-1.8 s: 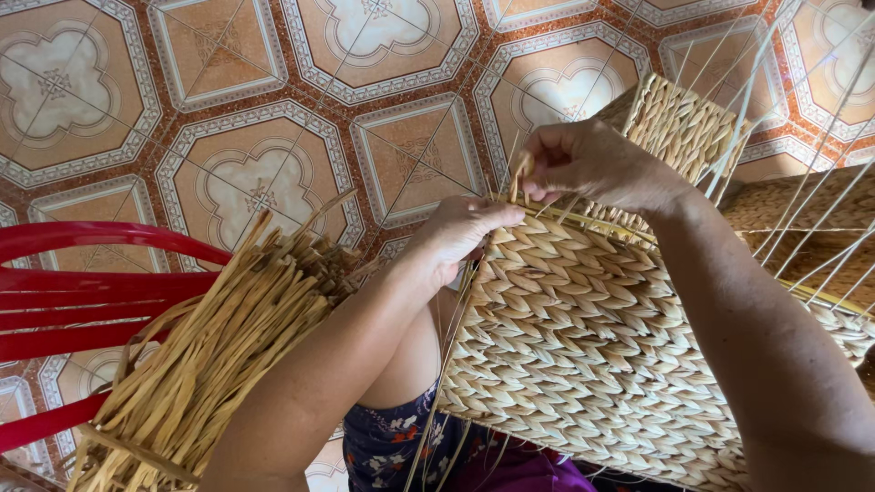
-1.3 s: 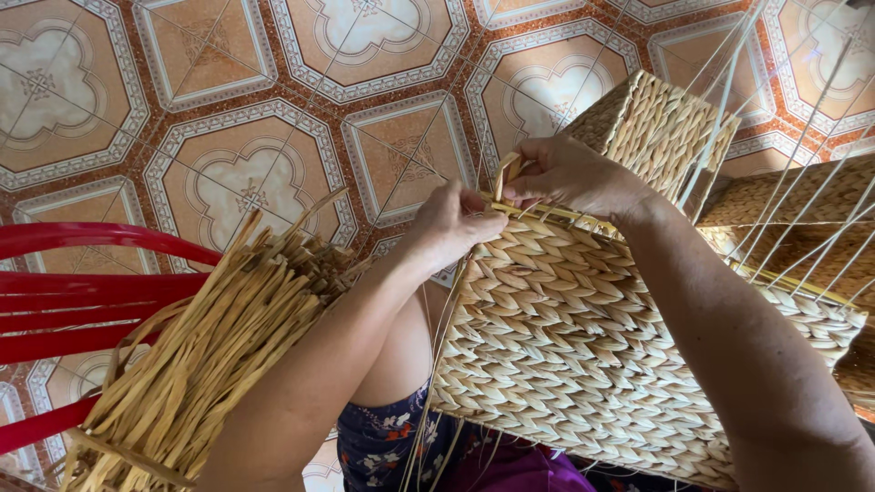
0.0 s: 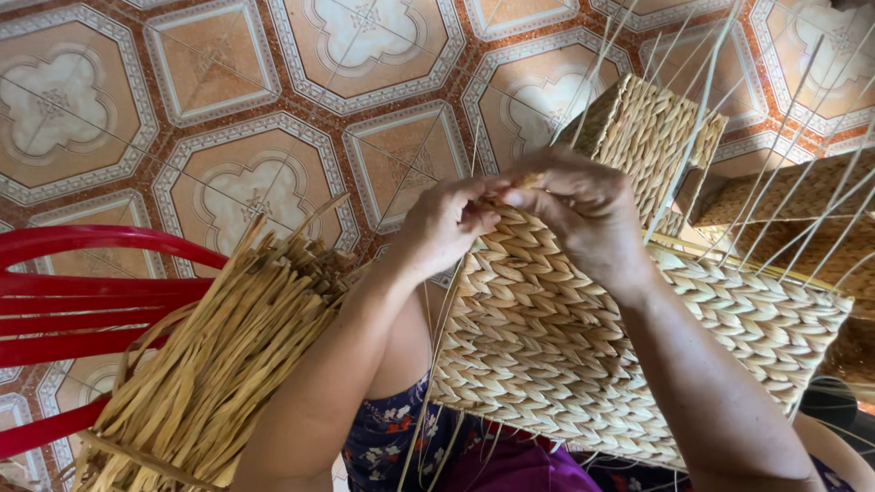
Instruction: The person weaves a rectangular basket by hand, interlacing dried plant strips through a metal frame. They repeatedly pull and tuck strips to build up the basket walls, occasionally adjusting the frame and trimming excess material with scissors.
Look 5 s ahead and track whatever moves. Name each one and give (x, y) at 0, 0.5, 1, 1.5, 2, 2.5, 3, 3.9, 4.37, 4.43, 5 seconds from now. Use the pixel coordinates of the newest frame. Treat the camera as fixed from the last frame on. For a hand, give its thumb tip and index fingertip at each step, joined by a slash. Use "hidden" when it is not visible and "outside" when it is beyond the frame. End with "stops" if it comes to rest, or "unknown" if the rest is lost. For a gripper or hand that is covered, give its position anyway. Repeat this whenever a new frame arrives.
woven basket base with yellow metal frame: (622, 342) (633, 341) (635, 341) (634, 344) (634, 343) (630, 338) (616, 355) (595, 325) (566, 296) (562, 289) (570, 288)
dried plant weaving strip: (517, 187) (524, 214) (517, 207) (507, 215) (493, 212) (500, 182) hidden hidden hidden hidden hidden
left hand: (497, 214)/(505, 200) (513, 233)/(509, 221) (511, 221)/(515, 214) (495, 194)/(511, 209) (510, 201)/(520, 209) (494, 170)/(499, 164) (507, 229)/(520, 233) (450, 266)/(444, 234) (437, 244)/(444, 226) (431, 245)/(439, 230) (434, 236)/(440, 223)
right hand: (514, 188)/(506, 184) (546, 235)/(558, 223) (534, 230)/(539, 219) (534, 267)/(529, 217) (528, 268)/(525, 216) (699, 285)/(697, 271) (749, 326)/(747, 322) outside outside outside outside

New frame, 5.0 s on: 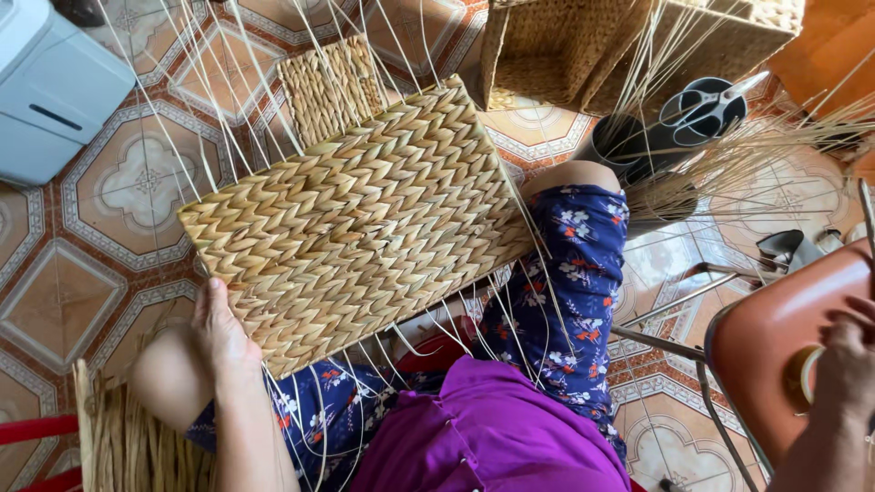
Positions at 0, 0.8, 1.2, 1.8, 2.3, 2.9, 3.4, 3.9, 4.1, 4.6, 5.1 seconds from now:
woven basket base with yellow metal frame: (362, 227) (384, 231) (380, 246) (378, 240) (36, 77) (372, 365) (386, 360) (406, 341) (388, 311) (411, 275) (366, 294)
metal scissors: (714, 104) (714, 108) (714, 110) (731, 86) (689, 126) (630, 184) (661, 176) (600, 181) (661, 207) (733, 275) (653, 348)
dried plant weaving strip: hidden hidden hidden hidden hidden outside (457, 258) (500, 243) (541, 247) (507, 347) (550, 378)
left hand: (212, 283)/(217, 271) (227, 301)/(224, 296) (218, 294)/(248, 281) (189, 297)/(209, 270) outside (320, 454)/(323, 461) outside (273, 446)/(283, 447) (217, 401)/(221, 376) (244, 356)/(228, 333) (474, 448)/(420, 408)

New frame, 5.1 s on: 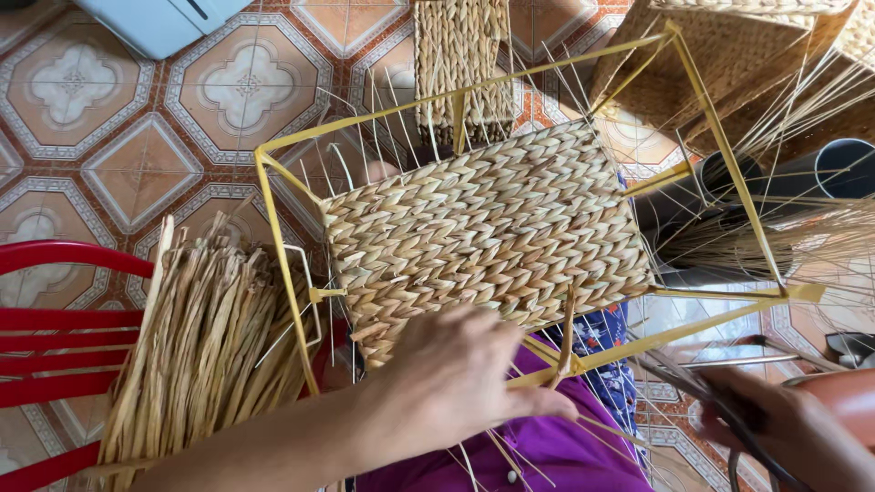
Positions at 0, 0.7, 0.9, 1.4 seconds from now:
metal scissors: (711, 403) (592, 254) (589, 247) (580, 241)
left hand: (549, 412)/(500, 362) (509, 231)/(510, 223) (529, 180)/(532, 185) (539, 162)/(543, 173)
right hand: (691, 412)/(700, 371) (594, 290)/(609, 242) (588, 288)/(602, 236) (582, 279)/(591, 224)

